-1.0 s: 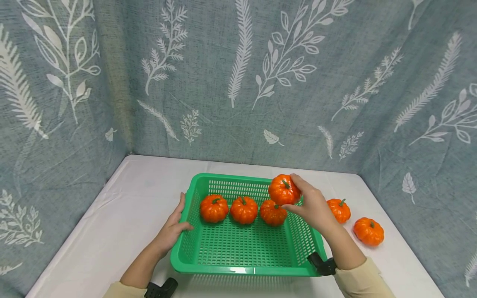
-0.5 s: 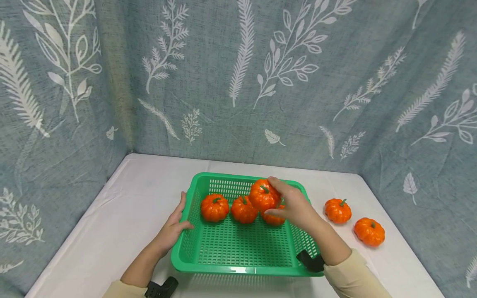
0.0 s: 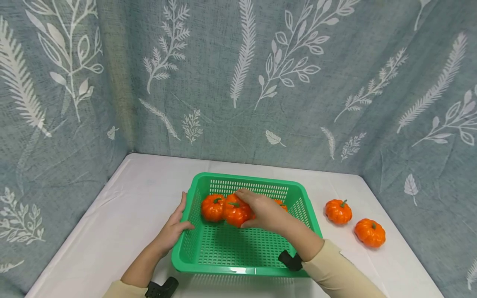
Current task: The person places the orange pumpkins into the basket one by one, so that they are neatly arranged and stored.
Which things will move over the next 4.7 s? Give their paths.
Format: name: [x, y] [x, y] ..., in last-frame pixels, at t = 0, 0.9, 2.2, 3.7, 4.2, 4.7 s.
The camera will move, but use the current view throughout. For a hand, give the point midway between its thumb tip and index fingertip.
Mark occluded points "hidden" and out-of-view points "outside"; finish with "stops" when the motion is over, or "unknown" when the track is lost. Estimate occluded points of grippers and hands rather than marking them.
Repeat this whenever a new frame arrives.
small orange pumpkin: [237, 211] [213, 230] [212, 241] [214, 236] stops
right hand: [230, 208] [205, 225] [204, 237] [299, 177] [317, 181] [324, 191]

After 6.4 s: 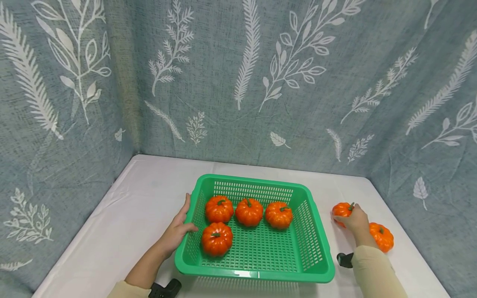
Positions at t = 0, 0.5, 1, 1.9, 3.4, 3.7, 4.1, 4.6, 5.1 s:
small orange pumpkin: [344, 214] [343, 215] [342, 208] [322, 185] [254, 222] [249, 231] [247, 235] [245, 240] [246, 240]
right hand: [334, 209] [333, 210] [332, 204] [312, 180] [243, 219] [238, 227] [236, 231] stops

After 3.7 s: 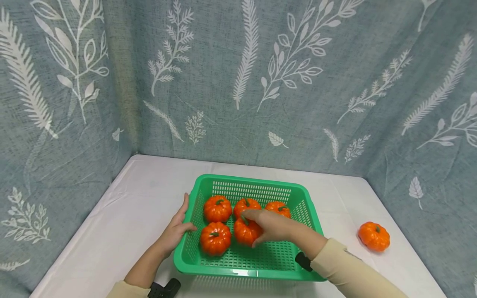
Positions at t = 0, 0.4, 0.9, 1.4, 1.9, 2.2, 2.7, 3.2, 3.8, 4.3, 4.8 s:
small orange pumpkin: [248, 230] [246, 235] [245, 240] [245, 240] [247, 236] stops
small orange pumpkin: [374, 237] [374, 237] [374, 237] [374, 237] [374, 237] [374, 237] [374, 237] [374, 237] [365, 234] [364, 235] [364, 229]
right hand: [237, 227] [234, 231] [233, 235] [235, 232] [253, 215] [288, 191] [354, 198] [367, 219] [357, 224] [357, 224] [357, 218]

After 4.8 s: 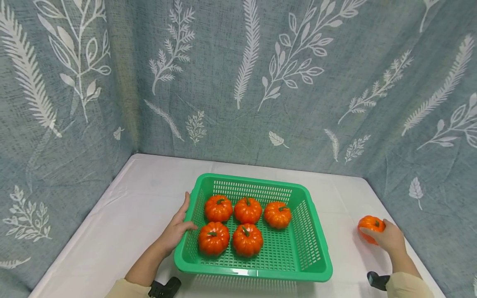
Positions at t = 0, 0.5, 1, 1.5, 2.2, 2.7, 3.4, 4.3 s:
small orange pumpkin: [372, 229] [362, 210] [339, 195] [314, 194] [284, 194] [279, 212] [276, 235] [281, 236]
right hand: [361, 222] [351, 204] [327, 188] [303, 187] [275, 203] [267, 221] [265, 237] [266, 239]

